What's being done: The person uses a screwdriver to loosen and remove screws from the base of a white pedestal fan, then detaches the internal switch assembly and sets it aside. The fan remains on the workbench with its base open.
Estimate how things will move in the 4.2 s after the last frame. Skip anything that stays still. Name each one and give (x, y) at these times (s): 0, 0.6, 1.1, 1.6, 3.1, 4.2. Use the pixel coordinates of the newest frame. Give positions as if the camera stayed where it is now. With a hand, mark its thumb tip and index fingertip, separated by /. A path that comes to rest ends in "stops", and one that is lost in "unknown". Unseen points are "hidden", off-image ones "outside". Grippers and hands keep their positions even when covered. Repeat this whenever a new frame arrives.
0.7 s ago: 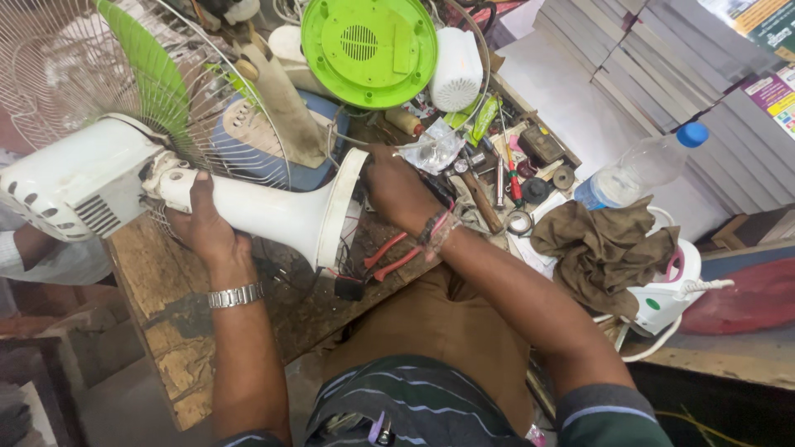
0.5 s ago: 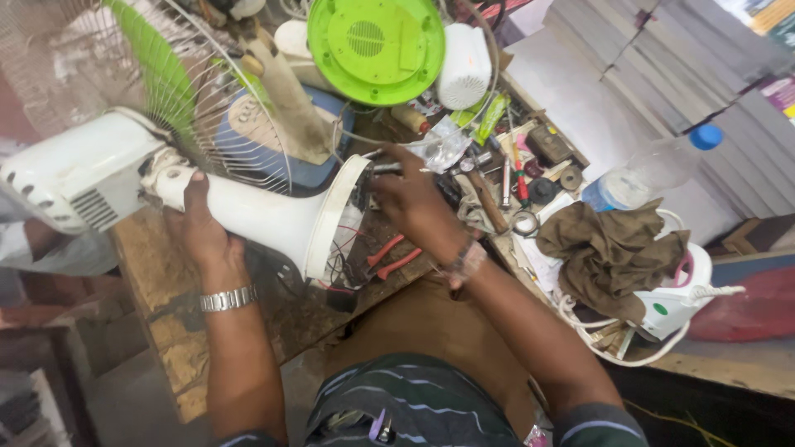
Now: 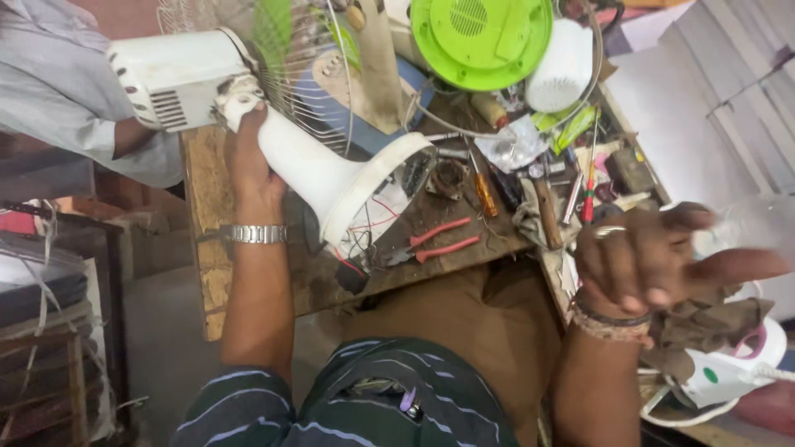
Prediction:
white fan with green blades: (255, 118) (264, 125) (279, 132) (282, 132) (287, 152) (299, 164)
left hand: (257, 99)/(259, 89) (274, 108)/(267, 98) (288, 118)/(277, 109) (290, 117)/(274, 109) (311, 129)/(258, 121) (411, 292)/(412, 278)
right hand: (774, 261)/(704, 218) (432, 207)/(449, 183) (430, 198)/(443, 195) (434, 191)/(440, 194) (425, 225)/(439, 184) (463, 253)/(461, 239)

